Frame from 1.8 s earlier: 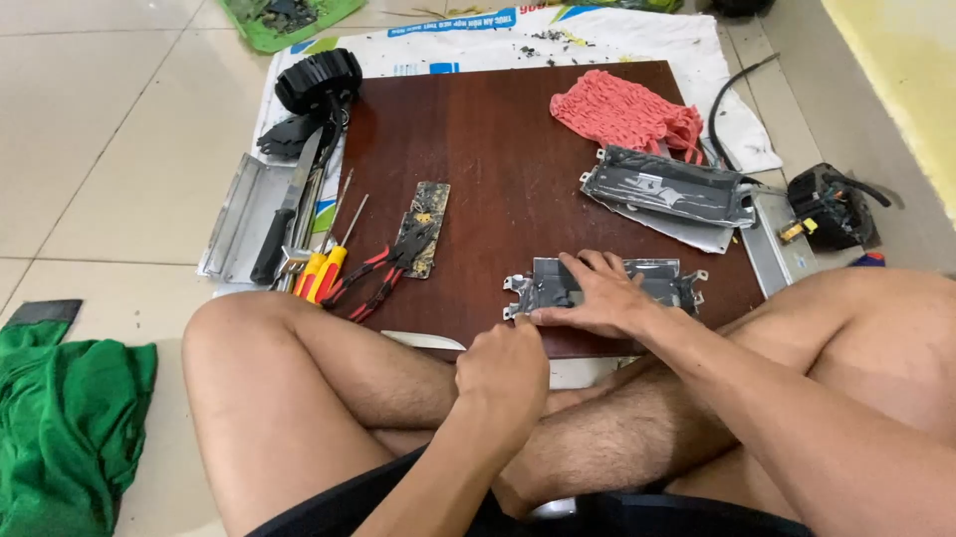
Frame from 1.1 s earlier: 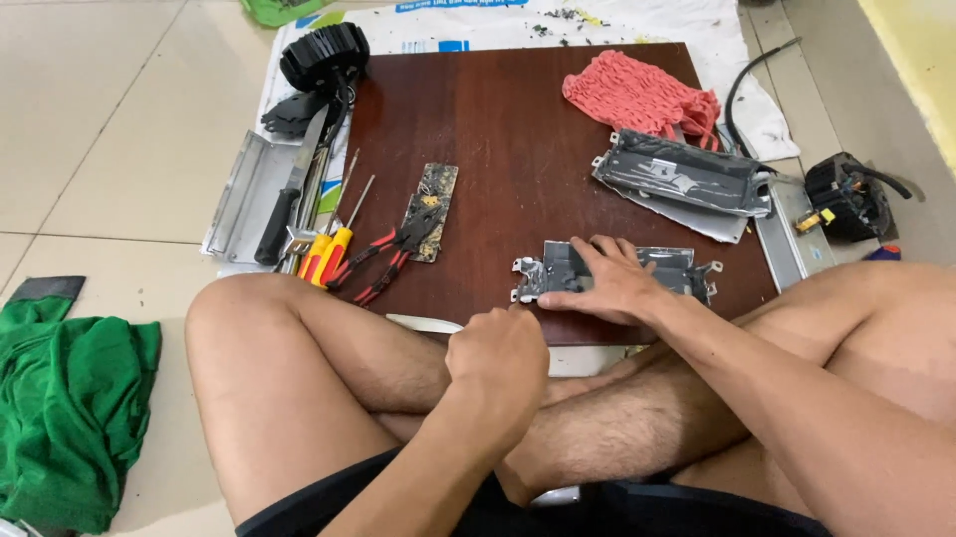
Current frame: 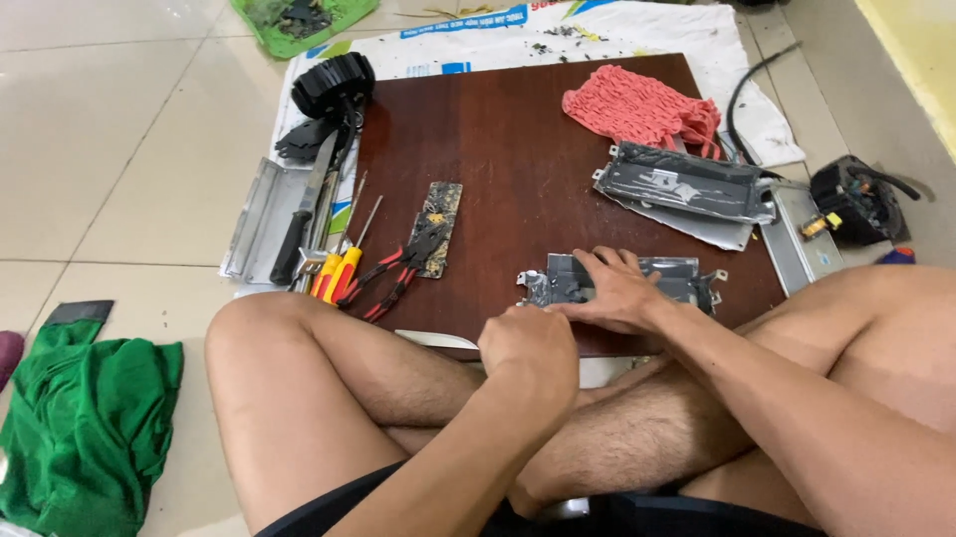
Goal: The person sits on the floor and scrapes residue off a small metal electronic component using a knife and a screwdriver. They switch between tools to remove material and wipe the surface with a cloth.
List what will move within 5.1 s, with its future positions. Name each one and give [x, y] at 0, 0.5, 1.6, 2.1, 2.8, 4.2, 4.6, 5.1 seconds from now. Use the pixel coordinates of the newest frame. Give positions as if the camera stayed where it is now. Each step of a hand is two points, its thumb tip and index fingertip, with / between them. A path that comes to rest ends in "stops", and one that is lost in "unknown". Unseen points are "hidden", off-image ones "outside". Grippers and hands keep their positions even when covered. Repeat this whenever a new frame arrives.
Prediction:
left hand: [537, 341]/[537, 340] [532, 341]/[533, 346] [534, 337]/[528, 320] [532, 347]/[524, 313] [540, 319]/[521, 320] [527, 349]/[523, 343] [528, 364]/[529, 324] [536, 346]/[545, 336]

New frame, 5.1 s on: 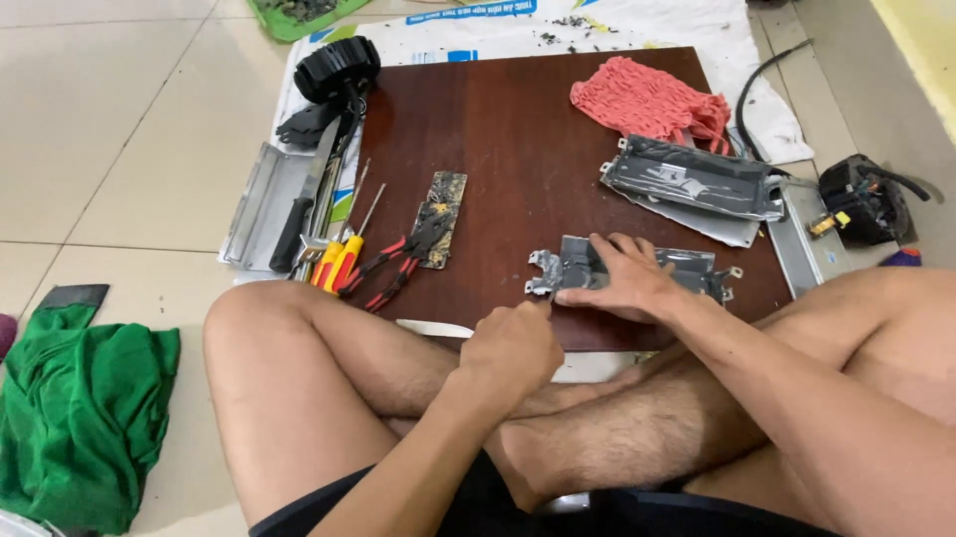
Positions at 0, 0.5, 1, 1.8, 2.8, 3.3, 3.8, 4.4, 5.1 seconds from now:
left hand: [537, 338]/[546, 328] [541, 326]/[543, 327] [547, 315]/[553, 301] [520, 321]/[527, 316] [537, 341]/[545, 319] [556, 355]/[546, 321] [564, 351]/[545, 308] [540, 325]/[545, 310] [530, 339]/[535, 332]

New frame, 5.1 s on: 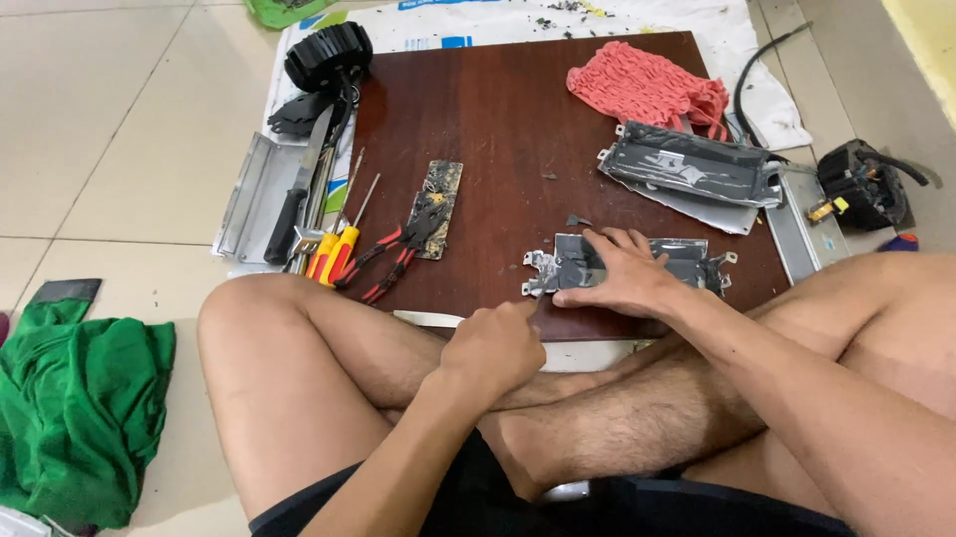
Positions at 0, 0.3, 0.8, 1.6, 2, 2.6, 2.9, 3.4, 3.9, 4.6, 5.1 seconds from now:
grey metal casing with mounting tabs: [629, 268] [627, 271] [623, 271] [627, 279] [628, 280] [626, 278] [629, 279] [627, 273] [646, 255] [647, 273] [648, 270]
blue-handled screwdriver: [538, 298] [539, 301] [543, 306] [518, 312] [520, 320] [524, 323] [504, 313] [447, 254] stops
yellow and red screwdriver: [348, 237] [348, 237] [348, 237] [348, 237] [348, 237] [348, 237] [348, 237] [348, 237] [343, 257] [549, 293] [566, 285]
left hand: [528, 332]/[533, 325] [535, 342]/[536, 332] [537, 338]/[539, 318] [512, 328]/[523, 323] [510, 342]/[523, 341] [517, 345]/[532, 338] [486, 345]/[504, 331] [411, 244]/[398, 237] [343, 261]/[326, 265] [559, 313]/[546, 304] [567, 306]/[561, 292]
right hand: [552, 298]/[587, 233] [555, 306]/[585, 236] [557, 307]/[581, 239] [548, 307]/[572, 247] [562, 300]/[568, 253] [560, 299]/[567, 251] [557, 291]/[570, 254] [565, 244]/[590, 240] [592, 211]/[609, 209] [602, 243]/[614, 240] [603, 246]/[615, 244]

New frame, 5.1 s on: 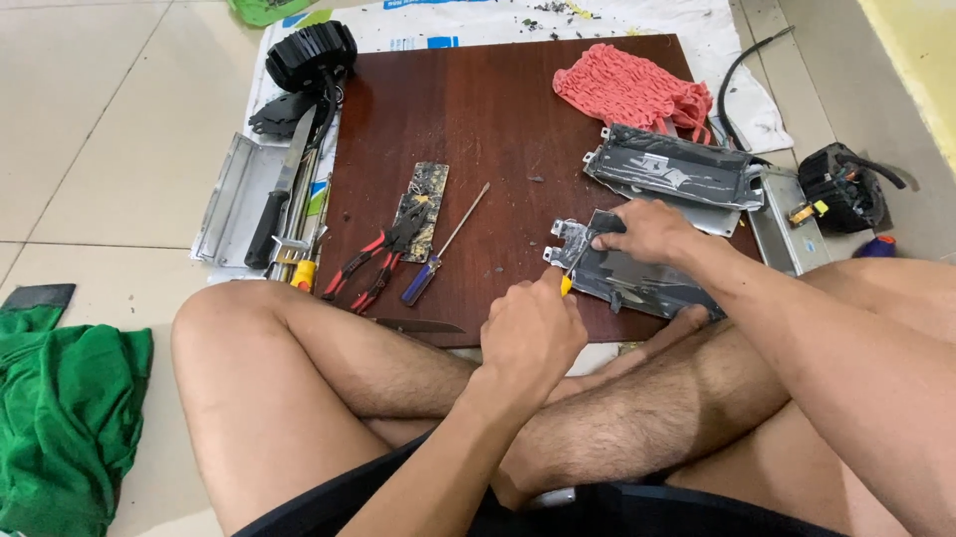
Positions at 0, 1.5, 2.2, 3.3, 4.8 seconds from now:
yellow and red screwdriver: [563, 286] [568, 303] [560, 302] [563, 278] [565, 320]
left hand: [562, 307]/[555, 292] [567, 276]/[572, 294] [554, 285]/[570, 295] [565, 296]/[545, 293] [547, 292]/[556, 324]

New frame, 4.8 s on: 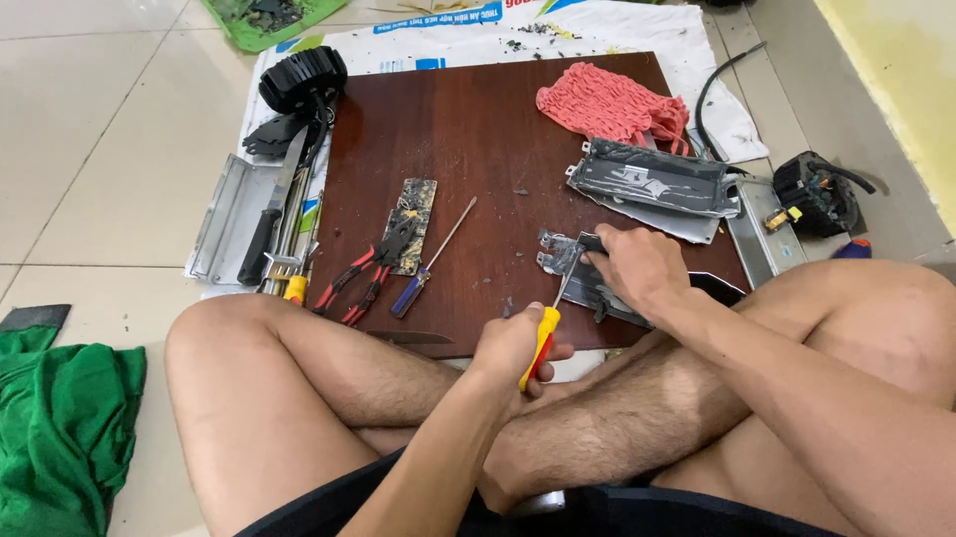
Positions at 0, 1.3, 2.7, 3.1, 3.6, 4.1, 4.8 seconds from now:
yellow and red screwdriver: [545, 327] [546, 312] [551, 321] [549, 309] [544, 333] [491, 359] [488, 375]
left hand: [534, 302]/[545, 334] [566, 317]/[539, 328] [568, 298]/[550, 306] [575, 269]/[572, 283] [573, 287]/[558, 303] [507, 322]/[508, 339] [504, 338]/[503, 341]
right hand: [591, 260]/[605, 251] [592, 261]/[605, 251] [584, 272]/[596, 243] [583, 275]/[592, 239] [582, 276]/[590, 238] [579, 272]/[587, 247] [585, 253]/[589, 255]

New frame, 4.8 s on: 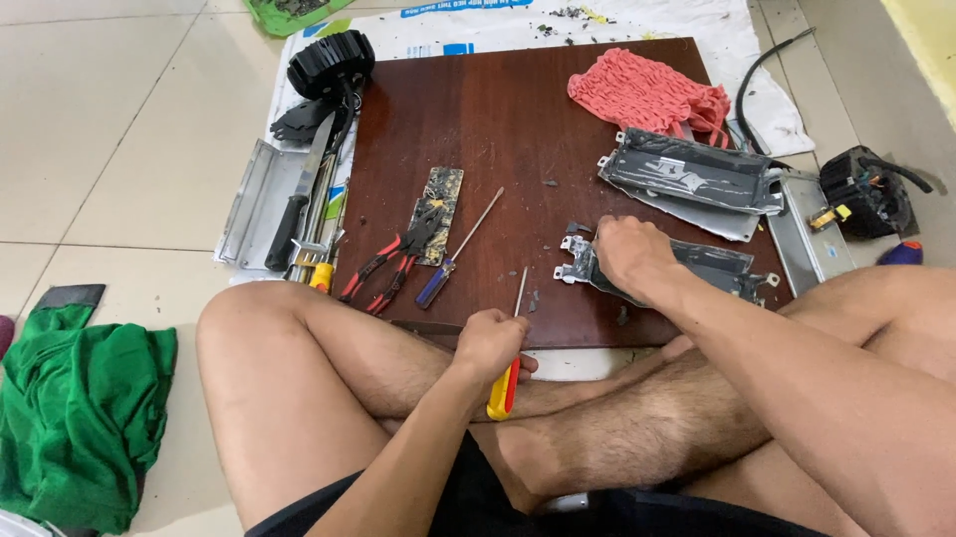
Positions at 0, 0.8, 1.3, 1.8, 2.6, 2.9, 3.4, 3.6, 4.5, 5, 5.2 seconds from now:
grey metal casing with mounting tabs: [665, 274] [667, 276] [663, 275] [660, 283] [660, 283] [640, 276] [655, 273] [643, 268] [645, 281] [646, 272] [651, 271]
blue-handled screwdriver: [456, 254] [456, 254] [456, 254] [456, 254] [456, 254] [456, 254] [456, 254] [456, 254] [456, 254] [476, 248] [442, 241]
yellow and red screwdriver: [508, 365] [511, 369] [508, 366] [498, 314] [487, 313] [487, 313] [487, 313] [487, 307] [516, 321] [455, 260] [450, 286]
left hand: [524, 329]/[522, 331] [528, 331]/[523, 332] [527, 329]/[522, 333] [504, 309]/[491, 298] [262, 205]/[306, 204] [195, 232]/[245, 222] [407, 253]/[416, 263] [514, 322]/[475, 306] [517, 337]/[512, 327] [449, 263]/[445, 258] [436, 275]/[420, 269]
right hand: [608, 244]/[612, 245] [604, 248]/[608, 260] [600, 254]/[610, 260] [567, 253]/[574, 252] [583, 238]/[591, 228] [604, 252]/[616, 244] [569, 281]/[605, 234] [574, 313]/[601, 230] [573, 313]/[601, 235] [577, 311]/[595, 242] [583, 294]/[613, 234]

